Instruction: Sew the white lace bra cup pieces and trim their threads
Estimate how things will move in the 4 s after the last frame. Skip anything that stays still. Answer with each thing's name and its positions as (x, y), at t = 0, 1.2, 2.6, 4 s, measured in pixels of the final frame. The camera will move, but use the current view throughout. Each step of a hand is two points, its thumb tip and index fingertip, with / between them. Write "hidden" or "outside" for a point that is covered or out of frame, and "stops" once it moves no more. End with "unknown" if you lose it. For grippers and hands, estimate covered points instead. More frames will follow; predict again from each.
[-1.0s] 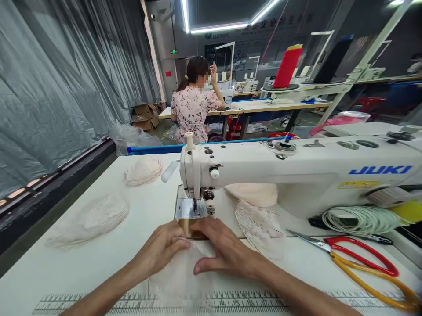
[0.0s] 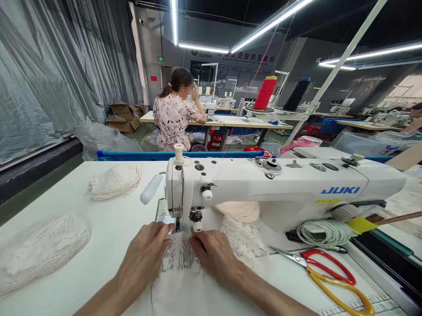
white lace bra cup piece: (181, 274) (176, 243) (177, 241) (171, 226)
left hand: (167, 236)/(176, 231) (170, 222)/(174, 230) (174, 247)/(177, 257) (177, 253)/(182, 243)
right hand: (196, 238)/(198, 246) (185, 250)/(186, 235) (187, 248)/(185, 251) (177, 281)/(184, 246)

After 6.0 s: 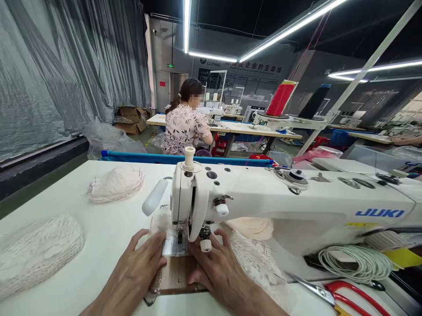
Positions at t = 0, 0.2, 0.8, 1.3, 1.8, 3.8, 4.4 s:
white lace bra cup piece: (162, 224) (162, 217) (132, 310) outside outside (144, 262) (149, 230)
left hand: (163, 251)/(170, 245) (160, 239)/(174, 242) outside (159, 304)/(182, 312) (157, 285)/(174, 294) (166, 243)/(174, 252) (171, 238)/(170, 248)
right hand: (184, 280)/(187, 248) (183, 279)/(187, 249) (174, 313)/(171, 315) outside (185, 315)/(174, 314) (173, 306)/(178, 273) (174, 302)/(180, 257)

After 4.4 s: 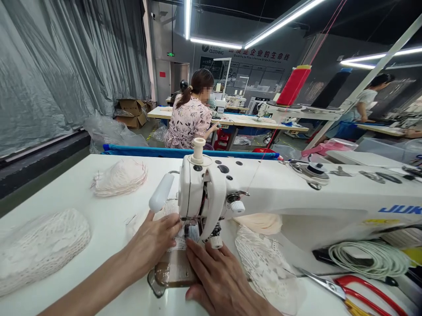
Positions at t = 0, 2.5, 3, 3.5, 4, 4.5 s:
white lace bra cup piece: (155, 224) hidden hidden outside hidden hidden

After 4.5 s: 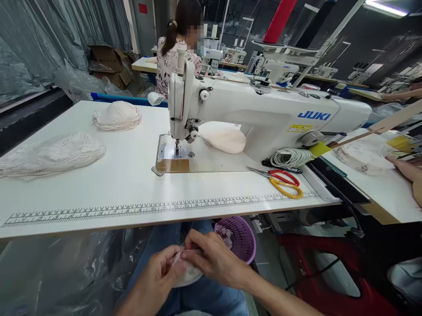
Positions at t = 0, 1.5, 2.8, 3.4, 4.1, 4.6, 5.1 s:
white lace bra cup piece: (185, 272) (172, 285) (124, 278) (127, 284) (130, 290) (132, 290) (129, 277)
white lace bra cup piece: (187, 270) (171, 285) (126, 274) (131, 279) (136, 284) (140, 285) (175, 285)
left hand: (189, 258)/(194, 259) (174, 278)/(168, 283) (132, 249)/(132, 242) unknown
right hand: (185, 254)/(190, 254) (187, 269)/(184, 269) (190, 257)/(187, 249) (152, 275)/(154, 244) (157, 275)/(164, 261) (152, 270)/(166, 264) (171, 296)/(179, 286)

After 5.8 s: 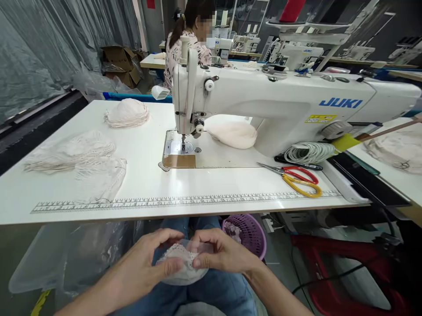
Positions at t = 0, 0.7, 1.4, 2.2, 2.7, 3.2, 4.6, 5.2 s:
white lace bra cup piece: (182, 264) (181, 267) (180, 272) (186, 266) (182, 271) (181, 278) (188, 212) (171, 175)
left hand: (184, 260)/(183, 242) (182, 258)/(182, 259) (188, 264)/(181, 273) (194, 260)/(185, 270) (190, 268)/(184, 272) (193, 277)/(180, 281) (195, 185)/(193, 188) (178, 152)/(182, 160)
right hand: (195, 266)/(195, 260) (194, 263)/(192, 264) (198, 276)/(194, 270) (231, 249)/(226, 241) (194, 278)/(194, 276) (199, 284)/(194, 280) (211, 199)/(201, 204) (188, 160)/(185, 165)

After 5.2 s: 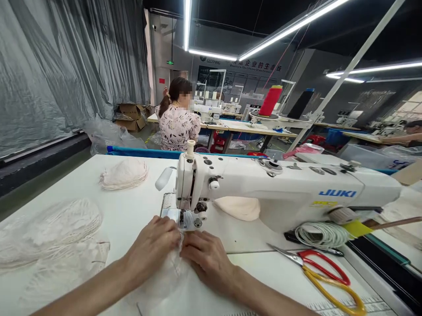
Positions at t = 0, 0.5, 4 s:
white lace bra cup piece: (162, 276) (166, 248) outside
left hand: (174, 235)/(179, 246) (170, 223)/(177, 230) outside
right hand: (186, 249)/(181, 255) (186, 238)/(180, 236) unknown

